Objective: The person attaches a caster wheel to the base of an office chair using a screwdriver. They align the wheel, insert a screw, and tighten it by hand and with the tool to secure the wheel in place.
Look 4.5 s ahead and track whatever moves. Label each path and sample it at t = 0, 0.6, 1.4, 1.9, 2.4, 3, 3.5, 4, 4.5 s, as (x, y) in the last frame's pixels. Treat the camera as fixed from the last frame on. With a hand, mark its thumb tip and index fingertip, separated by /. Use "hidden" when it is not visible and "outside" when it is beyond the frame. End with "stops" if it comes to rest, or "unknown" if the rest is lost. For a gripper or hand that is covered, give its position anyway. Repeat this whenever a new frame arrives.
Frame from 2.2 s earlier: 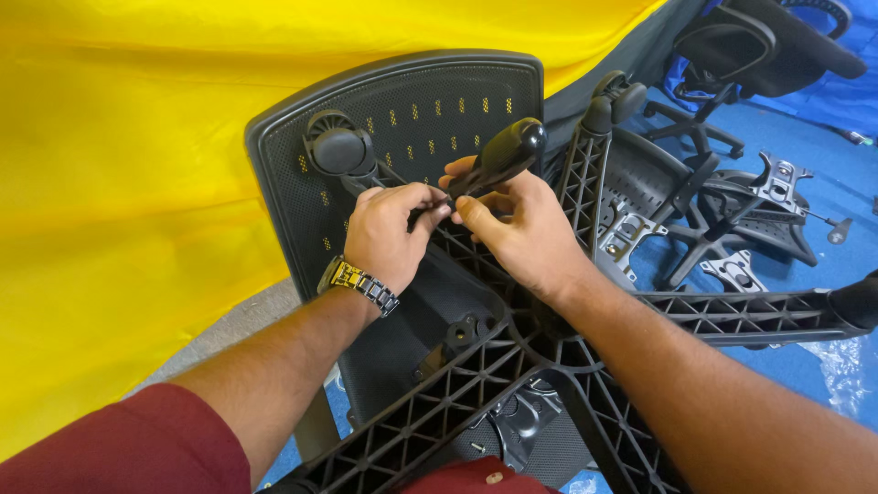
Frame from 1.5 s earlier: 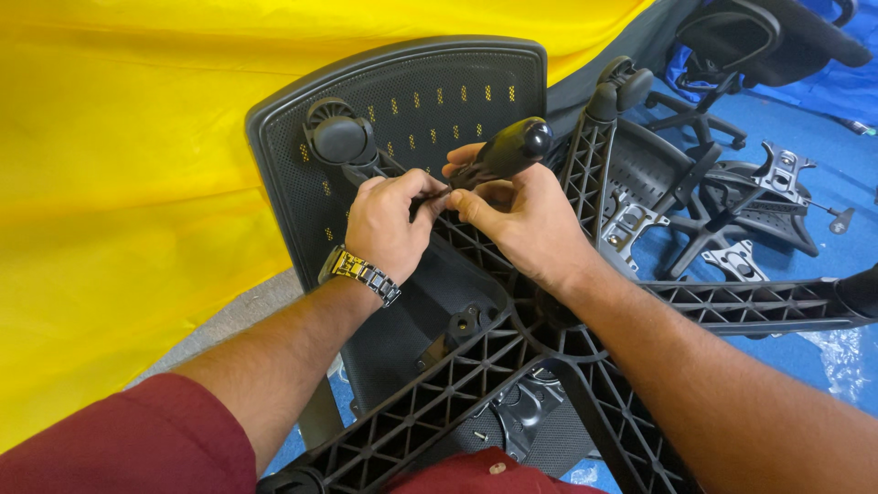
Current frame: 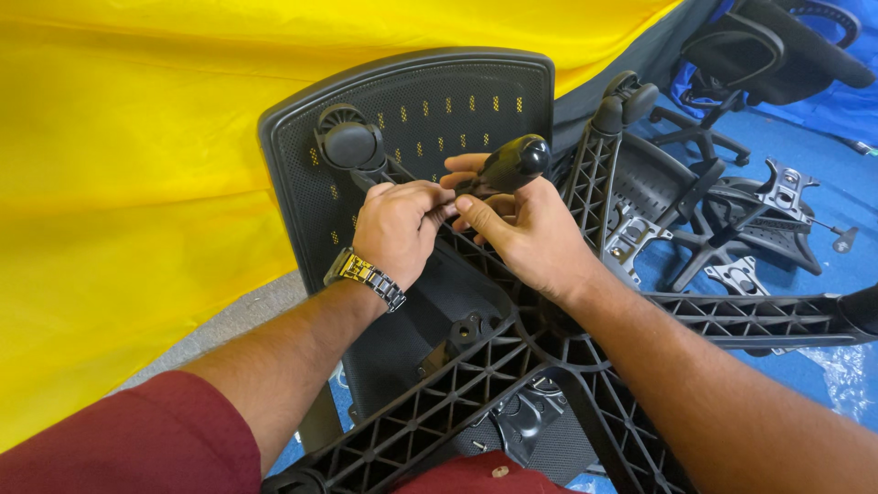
right hand: (460, 205)/(452, 169) (460, 219)/(453, 174) (464, 203)/(457, 180) (459, 209)/(457, 173) (466, 206)/(462, 178) (452, 210)/(460, 192) (468, 208)/(467, 176) (468, 204)/(464, 170) (461, 203)/(456, 175)

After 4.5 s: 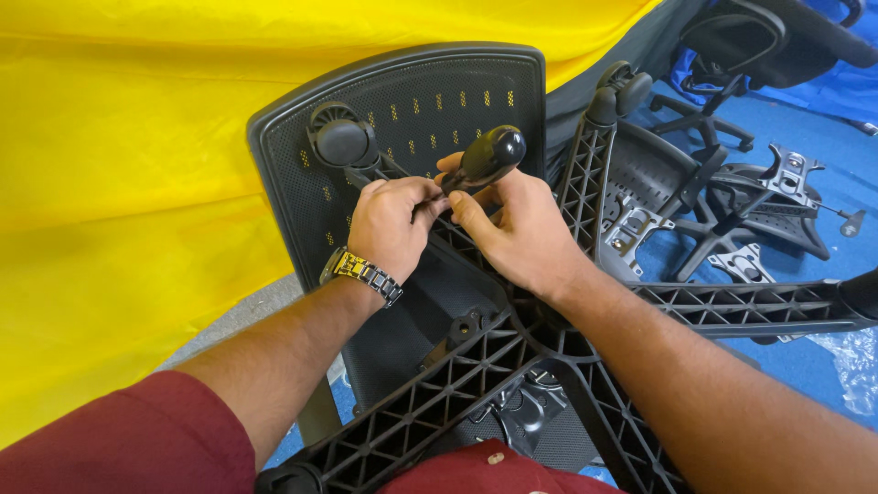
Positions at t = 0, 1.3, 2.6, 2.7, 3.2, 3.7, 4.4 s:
black-handled screwdriver: (480, 163) (487, 150) (496, 177) (498, 178) (486, 161) (490, 146) (508, 156)
right hand: (455, 197)/(450, 170) (457, 192)/(453, 164) (451, 203)/(457, 179) (450, 204)/(451, 180) (452, 202)/(462, 171) (462, 191)/(473, 164) (465, 190)/(467, 163)

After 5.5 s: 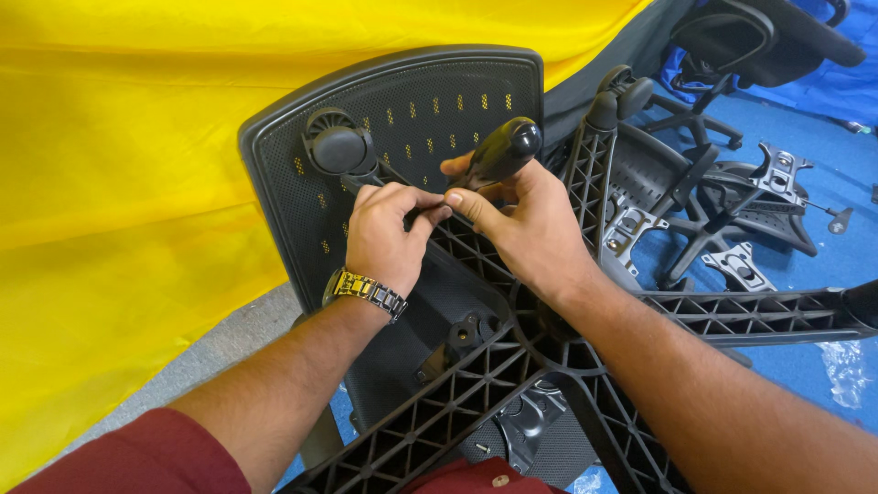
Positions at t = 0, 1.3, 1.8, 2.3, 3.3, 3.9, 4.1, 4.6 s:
black-handled screwdriver: (494, 159) (497, 160) (491, 156) (492, 162) (494, 161) (490, 168) (490, 169) (485, 175)

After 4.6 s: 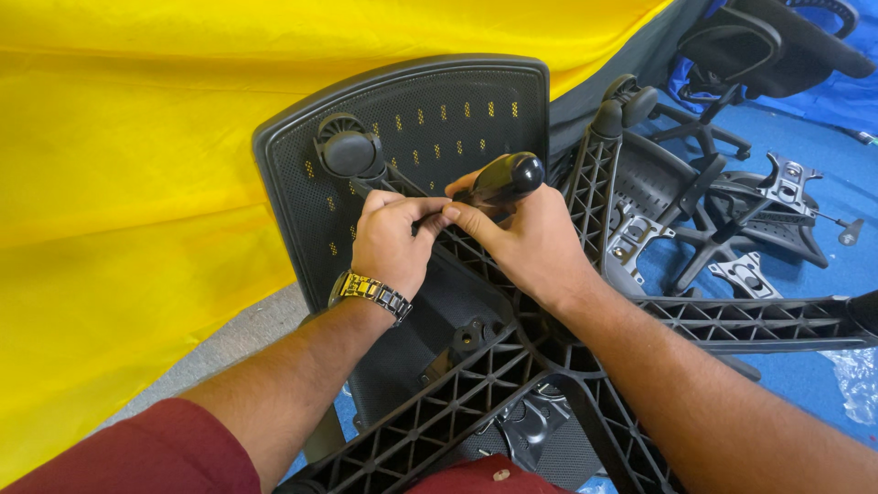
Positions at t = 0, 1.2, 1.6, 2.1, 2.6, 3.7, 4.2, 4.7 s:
black-handled screwdriver: (495, 185) (491, 180) (480, 177) (482, 181) (478, 180) (485, 175) (484, 176) (492, 189)

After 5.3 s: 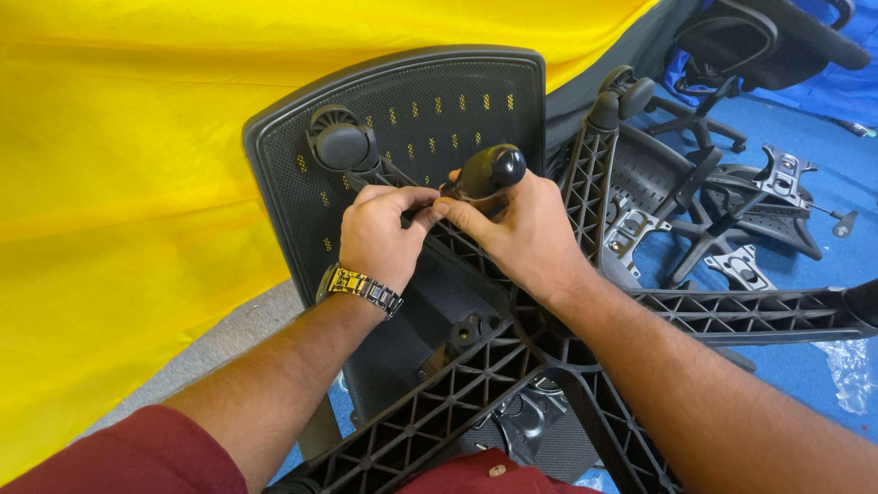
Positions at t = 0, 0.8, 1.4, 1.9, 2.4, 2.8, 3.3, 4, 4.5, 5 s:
black-handled screwdriver: (481, 176) (477, 177) (481, 172) (482, 170) (480, 171) (476, 177) (472, 169) (474, 159) (488, 169) (489, 149)
black five-leg chair base with casters: (554, 328) (554, 330) (555, 327) (551, 325) (556, 324) (554, 323) (551, 314) (559, 292) (557, 294) (580, 293)
left hand: (443, 209)/(434, 195) (446, 209)/(433, 196) (440, 207)/(434, 195) (438, 210)/(432, 193) (437, 204)/(431, 192) (438, 207)/(429, 196) (435, 205)/(424, 194) (424, 217)/(416, 206) (434, 227)/(425, 217) (447, 239)/(438, 226)
right hand: (442, 208)/(455, 184) (441, 208)/(449, 177) (450, 208)/(450, 165) (442, 207)/(460, 188) (450, 205)/(444, 175) (443, 207)/(447, 179) (440, 203)/(444, 179) (443, 197)/(433, 180) (453, 206)/(440, 188) (455, 193)/(452, 179)

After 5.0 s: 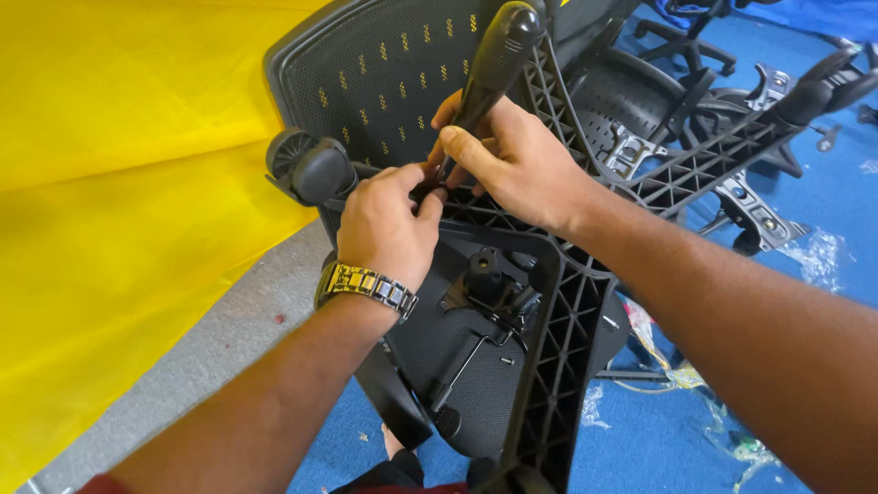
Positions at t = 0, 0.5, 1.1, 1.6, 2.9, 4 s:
black-handled screwdriver: (484, 82) (481, 103) (558, 142) (578, 125) (517, 157) (534, 157)
black five-leg chair base with casters: (587, 240) (592, 185) (598, 197) (571, 218) (560, 221) (563, 222)
left hand: (441, 190)/(431, 176) (442, 246)/(424, 221) (460, 270)/(456, 249) (479, 273)/(484, 249) (494, 271)/(497, 257) (498, 272)/(493, 256)
right hand: (449, 135)/(444, 121) (441, 157)/(440, 150) (513, 172)/(497, 172) (526, 162)/(518, 161) (495, 212)/(494, 198) (498, 213)/(494, 192)

